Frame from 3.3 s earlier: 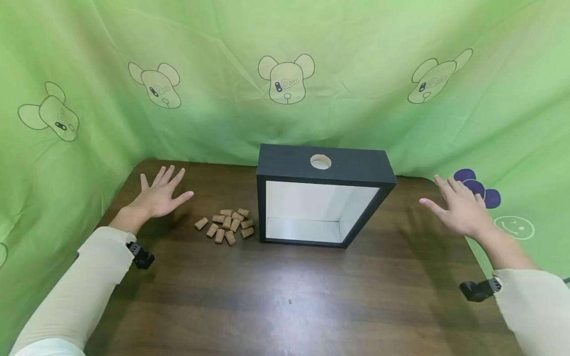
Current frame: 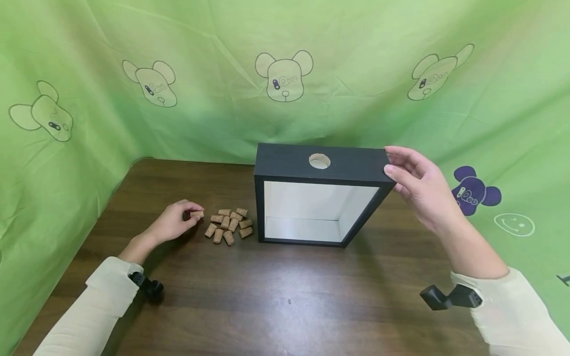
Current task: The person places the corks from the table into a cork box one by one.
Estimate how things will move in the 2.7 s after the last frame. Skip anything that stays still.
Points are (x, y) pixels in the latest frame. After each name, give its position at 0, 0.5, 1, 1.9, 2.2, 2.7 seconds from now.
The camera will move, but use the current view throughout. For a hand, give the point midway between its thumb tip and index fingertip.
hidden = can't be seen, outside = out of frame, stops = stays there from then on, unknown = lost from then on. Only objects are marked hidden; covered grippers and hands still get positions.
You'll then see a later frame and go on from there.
brown cork: (198, 215) (201, 204) (209, 187) (226, 152) (234, 140) (255, 132)
left hand: (216, 214) (221, 203) (230, 186) (248, 151) (254, 142) (274, 133)

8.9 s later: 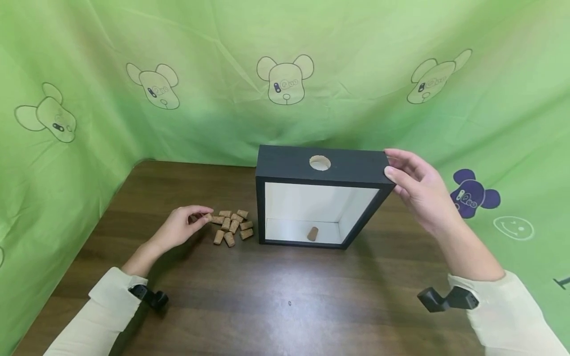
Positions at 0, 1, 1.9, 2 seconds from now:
brown cork: (208, 218) (212, 183) (230, 143) (232, 138)
left hand: (226, 215) (231, 178) (250, 139) (254, 135)

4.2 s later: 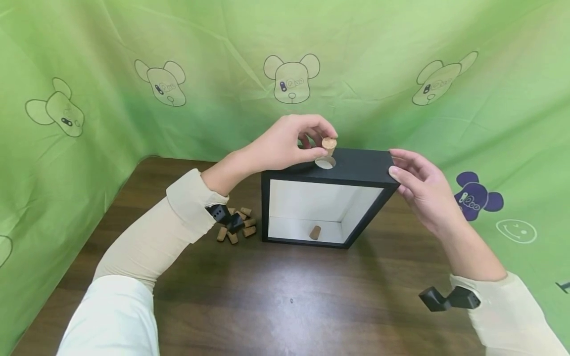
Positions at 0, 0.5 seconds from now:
brown cork: (329, 147) (336, 231)
left hand: (347, 147) (335, 142)

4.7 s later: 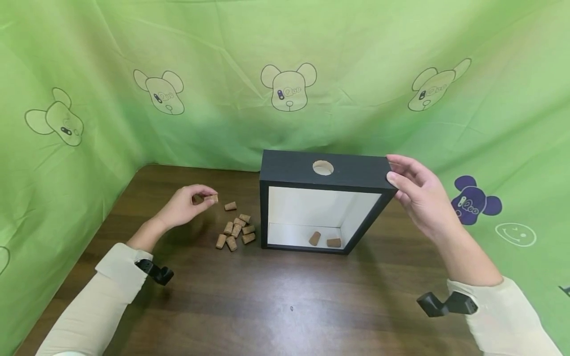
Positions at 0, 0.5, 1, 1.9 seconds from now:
brown cork: (211, 200) (219, 176) (226, 164) (257, 136)
left hand: (232, 198) (240, 176) (248, 162) (275, 138)

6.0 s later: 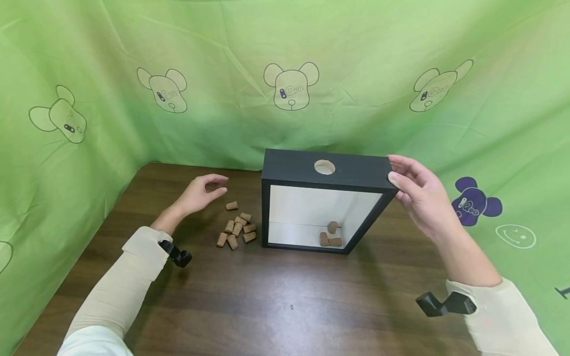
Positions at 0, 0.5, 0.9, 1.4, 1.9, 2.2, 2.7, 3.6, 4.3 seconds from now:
brown cork: (232, 206) (232, 206) (233, 205) (237, 205) (234, 201) (234, 199) (230, 187) (227, 155) (247, 132)
left hand: (242, 184) (240, 195) (246, 199) (252, 203) (251, 200) (250, 198) (246, 186) (247, 156) (267, 133)

